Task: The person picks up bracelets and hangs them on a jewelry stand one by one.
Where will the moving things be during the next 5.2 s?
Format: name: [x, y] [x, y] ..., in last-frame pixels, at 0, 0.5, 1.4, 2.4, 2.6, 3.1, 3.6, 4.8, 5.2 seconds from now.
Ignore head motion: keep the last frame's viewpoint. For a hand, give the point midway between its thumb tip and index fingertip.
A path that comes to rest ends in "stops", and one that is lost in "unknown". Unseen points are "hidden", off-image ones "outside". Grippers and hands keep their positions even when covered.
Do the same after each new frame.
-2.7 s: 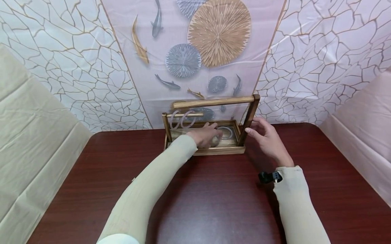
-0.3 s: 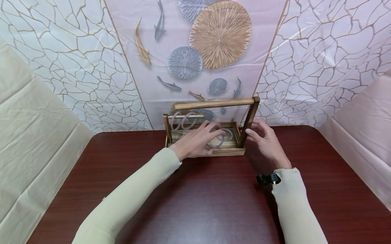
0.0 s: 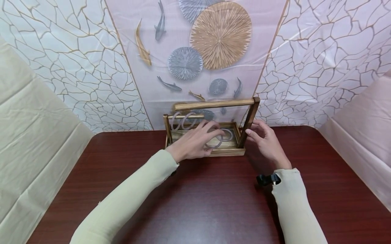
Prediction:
translucent pale bangle: [214, 138] [210, 137] [197, 133] [181, 129] [179, 127] [178, 120] [181, 117] [196, 112] [199, 112]
left hand: [222, 141] [218, 140] [206, 136] [188, 130] [186, 129] [185, 122] [188, 119] [201, 116] [204, 116]

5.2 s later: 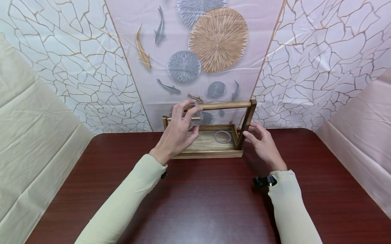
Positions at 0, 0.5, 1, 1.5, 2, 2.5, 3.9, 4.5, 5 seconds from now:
translucent pale bangle: [197, 114] [202, 114] [207, 114] [213, 114] [218, 113] [223, 113] [232, 111] [227, 112] [227, 112]
left hand: [202, 117] [207, 117] [212, 117] [219, 117] [224, 117] [229, 117] [236, 116] [227, 119] [220, 124]

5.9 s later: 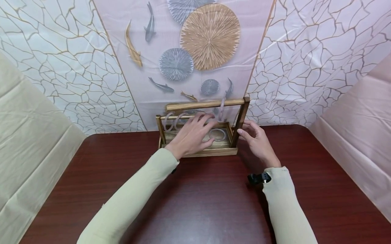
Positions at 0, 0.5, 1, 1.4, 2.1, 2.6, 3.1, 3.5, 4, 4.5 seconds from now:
left hand: [220, 129] [225, 131] [226, 131] [226, 133] [230, 135] [230, 136] stops

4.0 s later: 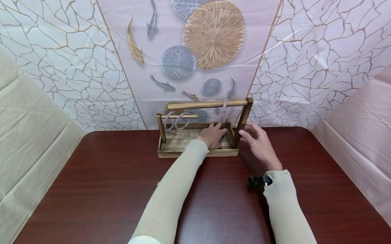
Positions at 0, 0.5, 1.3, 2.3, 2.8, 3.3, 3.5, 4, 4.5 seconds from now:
translucent pale bangle: [220, 136] [220, 136] [221, 134] [222, 135] [220, 137] [219, 140] [218, 140] [212, 141] [204, 140]
left hand: [229, 137] [229, 138] [227, 136] [229, 135] [226, 139] [225, 143] [225, 144] [221, 143] [214, 142]

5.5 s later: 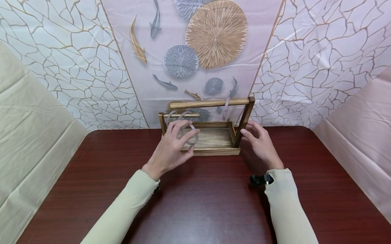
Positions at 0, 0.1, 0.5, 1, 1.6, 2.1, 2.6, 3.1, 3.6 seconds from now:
translucent pale bangle: [189, 136] [188, 135] [184, 132] [177, 127] [174, 119] [176, 115] [182, 113] [190, 112] [194, 111]
left hand: [199, 137] [198, 137] [193, 135] [185, 130] [181, 121] [183, 116] [188, 115] [196, 115] [200, 114]

